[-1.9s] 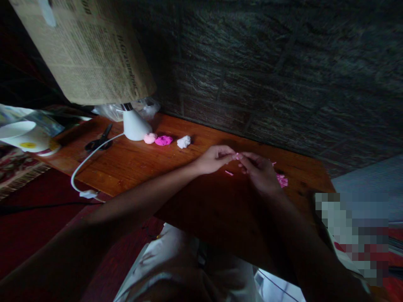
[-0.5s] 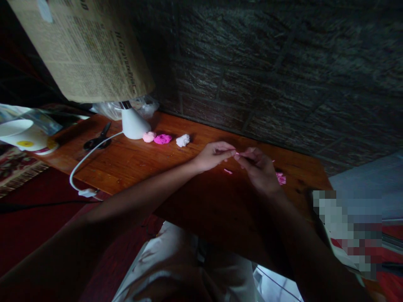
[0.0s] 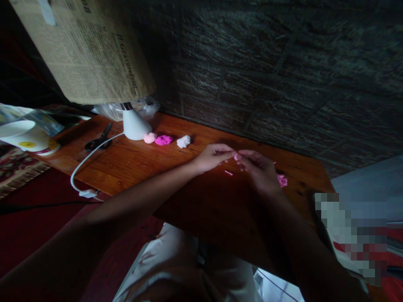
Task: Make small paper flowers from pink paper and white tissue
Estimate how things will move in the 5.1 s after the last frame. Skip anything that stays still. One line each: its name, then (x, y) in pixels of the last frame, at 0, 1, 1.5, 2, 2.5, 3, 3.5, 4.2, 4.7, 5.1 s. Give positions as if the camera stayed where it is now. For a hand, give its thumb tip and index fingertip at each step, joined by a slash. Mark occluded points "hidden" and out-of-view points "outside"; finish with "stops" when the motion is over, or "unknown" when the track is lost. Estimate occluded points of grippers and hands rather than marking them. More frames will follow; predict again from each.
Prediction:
thin pink paper strip: (229, 173) (233, 169) (235, 153) (237, 153) (238, 154) (237, 153) (237, 152) hidden hidden hidden
left hand: (237, 154)/(236, 157) (234, 171)/(235, 172) (236, 157)/(236, 153) (239, 157)/(238, 153) (239, 157)/(238, 154) (238, 158)/(238, 153) (238, 153)/(237, 151) (239, 154)/(239, 152) (240, 155)/(238, 153) (240, 155)/(241, 154)
right hand: (236, 156)/(235, 153) (237, 157)/(237, 153) (240, 155)/(240, 152) (242, 153)/(242, 152) (237, 156)/(241, 149) (237, 155)/(242, 148) (237, 157)/(240, 147) (238, 154)/(241, 147) stops

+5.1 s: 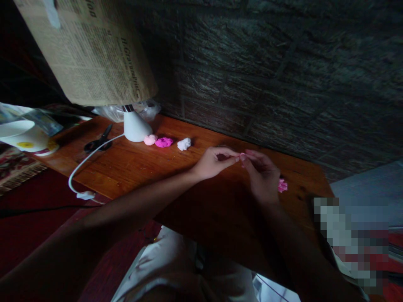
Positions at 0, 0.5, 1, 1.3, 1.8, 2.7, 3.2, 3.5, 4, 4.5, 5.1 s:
thin pink paper strip: hidden (239, 158) (238, 158) (239, 160) hidden hidden hidden hidden hidden (237, 159) (252, 155)
right hand: (240, 157)/(244, 152) (240, 157)/(240, 155) (240, 158)/(240, 156) (239, 159)/(237, 157) (243, 157)/(238, 152) (242, 158)/(237, 152) (243, 157)/(239, 151) (241, 159)/(240, 150) (238, 161)/(239, 154) (240, 160)/(241, 155) (237, 163)/(235, 154)

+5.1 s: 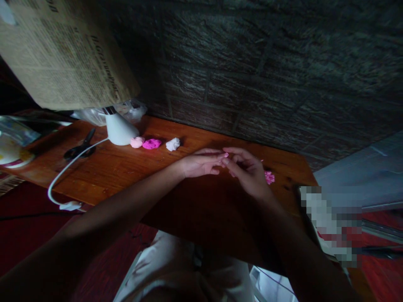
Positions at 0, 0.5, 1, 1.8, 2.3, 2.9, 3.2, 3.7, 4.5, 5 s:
small pink paper petal: (226, 155) (257, 146) (288, 188) (281, 175) (240, 149) (235, 152) (234, 152) (234, 152) hidden hidden
thin pink paper strip: (237, 152) (250, 147) (260, 158) (275, 173) (235, 149) hidden hidden hidden hidden hidden
pink paper flower: (269, 178) (269, 178) (271, 180) (267, 165) (227, 142) (228, 146) (226, 145) (227, 145) stops
left hand: (224, 158)/(227, 158) (235, 170)/(233, 162) (265, 184)/(263, 169) (256, 170)/(251, 157) (229, 157)/(225, 142) (231, 161)/(228, 147) stops
right hand: (223, 160)/(222, 152) (254, 148)/(253, 149) (285, 190)/(283, 187) (278, 177)/(276, 173) (237, 148)/(237, 149) (232, 154)/(232, 150) (233, 155)/(230, 149) (233, 154)/(232, 150) (233, 155)/(233, 151) (235, 154)/(232, 146)

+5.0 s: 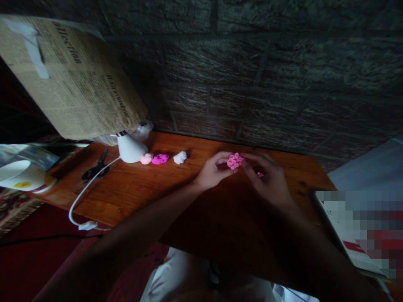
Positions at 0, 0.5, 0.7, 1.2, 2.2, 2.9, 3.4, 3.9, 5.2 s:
pink paper flower: (235, 161) (235, 161) (235, 160) (233, 161) (246, 167) (253, 166) stops
left hand: (239, 172)/(235, 157) (238, 171)/(235, 156) (238, 170)/(234, 155) (239, 172)/(234, 158) (249, 177)/(247, 162) (254, 175)/(253, 164) (254, 175)/(252, 161) (253, 173)/(253, 164) (254, 174)/(254, 164)
right hand: (243, 165)/(239, 156) (243, 164)/(240, 156) (247, 159)/(244, 155) (241, 164)/(238, 161) (269, 178)/(266, 164) (267, 178)/(261, 163) (265, 179)/(259, 163) (264, 176)/(259, 162) (267, 177)/(261, 164)

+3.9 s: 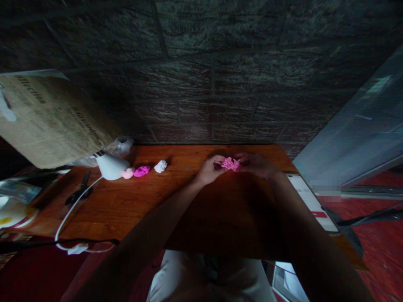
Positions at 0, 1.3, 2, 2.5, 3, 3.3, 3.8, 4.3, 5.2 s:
right hand: (236, 170)/(232, 158) (238, 170)/(233, 160) (236, 170)/(232, 162) (236, 171)/(232, 161) (235, 171)/(230, 161) (235, 171)/(230, 161) (233, 170)/(230, 164) (233, 171)/(230, 163) (234, 169)/(232, 167)

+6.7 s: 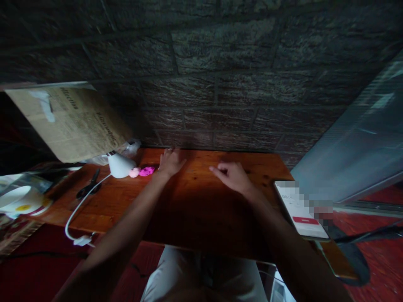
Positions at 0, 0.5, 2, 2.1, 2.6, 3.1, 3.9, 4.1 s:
white tissue wad: (172, 168) (177, 168) (198, 173) (200, 172) (197, 173) (197, 172) (199, 183) (197, 183)
left hand: (185, 160)/(182, 150) (186, 167)/(184, 160) (200, 165)/(213, 171) (202, 168)/(211, 170) (204, 171)/(204, 177) (206, 175)/(202, 181) (209, 188)/(204, 192) (209, 191)/(203, 193)
right hand: (210, 168)/(222, 180) (193, 193)/(196, 198) (196, 178)/(195, 180) (197, 179)/(197, 177) (197, 183)/(199, 185) (200, 181)/(206, 184) (198, 180)/(209, 193) (199, 177)/(209, 192)

